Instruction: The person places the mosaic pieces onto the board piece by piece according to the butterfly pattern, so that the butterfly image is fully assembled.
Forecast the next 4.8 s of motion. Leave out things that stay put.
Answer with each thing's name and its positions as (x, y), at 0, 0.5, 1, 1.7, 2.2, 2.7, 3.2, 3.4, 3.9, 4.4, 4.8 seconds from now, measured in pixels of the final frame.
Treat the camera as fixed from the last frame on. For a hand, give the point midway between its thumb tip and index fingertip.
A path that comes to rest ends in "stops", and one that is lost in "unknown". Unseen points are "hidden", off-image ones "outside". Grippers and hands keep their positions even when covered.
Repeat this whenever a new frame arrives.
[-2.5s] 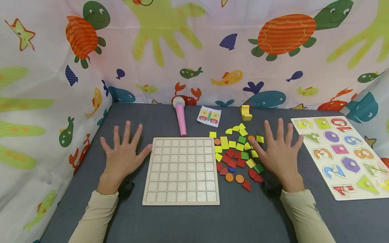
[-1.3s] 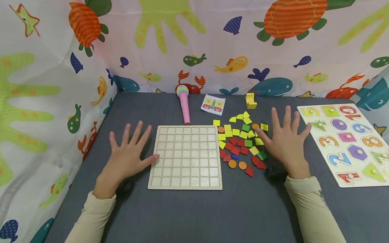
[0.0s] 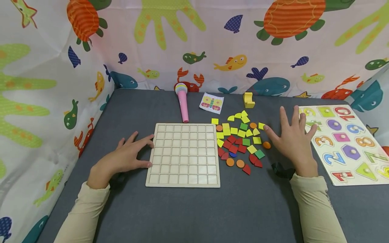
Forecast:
yellow quarter-circle tile: (244, 114) (244, 114) (244, 114) (244, 114) (244, 114) (244, 115) (247, 115) (245, 114) (217, 117) (192, 118) (175, 123)
left hand: (157, 156) (158, 155) (158, 149) stops

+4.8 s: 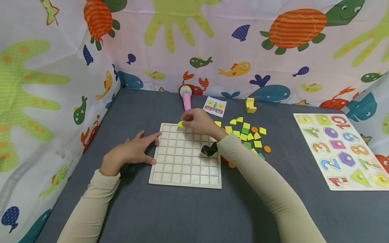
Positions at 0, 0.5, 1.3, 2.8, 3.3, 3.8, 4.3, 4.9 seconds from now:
yellow quarter-circle tile: (181, 124) (166, 132) stops
right hand: (183, 123) (170, 131) (167, 133) (221, 116) (243, 117) (255, 123) (263, 129) (261, 125)

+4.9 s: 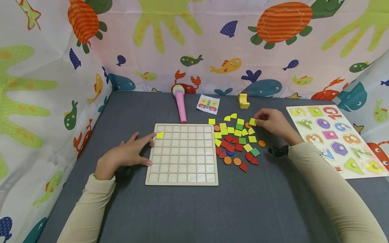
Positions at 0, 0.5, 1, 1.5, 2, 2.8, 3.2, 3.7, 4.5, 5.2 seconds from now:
yellow square tile: (253, 122) (229, 124) (207, 128) (187, 132) (173, 131) (167, 135) stops
right hand: (254, 121) (232, 123) (211, 126) (189, 129) (175, 128) (170, 133) (174, 137) (193, 127) (226, 118) (226, 116)

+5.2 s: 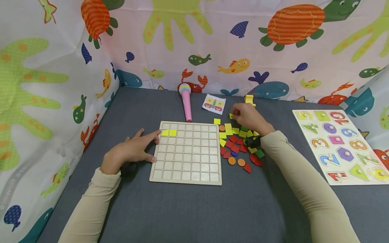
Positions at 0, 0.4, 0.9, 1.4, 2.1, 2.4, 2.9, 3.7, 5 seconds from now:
yellow quarter-circle tile: (232, 116) (221, 116) (204, 117) (191, 125) (180, 133) stops
right hand: (232, 116) (223, 114) (206, 117) (193, 124) (182, 132) (182, 133) (183, 137) (204, 122) (222, 127)

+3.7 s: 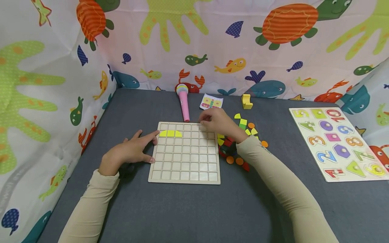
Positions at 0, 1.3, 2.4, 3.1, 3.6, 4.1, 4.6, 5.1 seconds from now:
orange round tile: hidden (220, 127) (197, 125) (186, 133) stops
right hand: (201, 122) (219, 127) (199, 123) (188, 132) (187, 136) (199, 126) (217, 116) (233, 116)

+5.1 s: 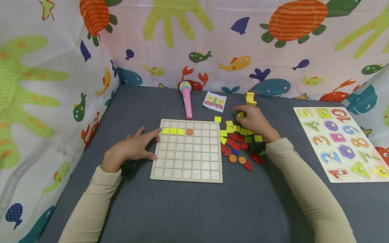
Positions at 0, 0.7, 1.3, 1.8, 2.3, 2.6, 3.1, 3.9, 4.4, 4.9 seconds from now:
yellow quarter-circle tile: (241, 115) (240, 117) (240, 116) (236, 117) (214, 121) (205, 126) (197, 132) stops
right hand: (236, 114) (240, 116) (240, 118) (238, 116) (218, 120) (208, 123) (200, 130) (200, 131) (216, 118) (221, 119)

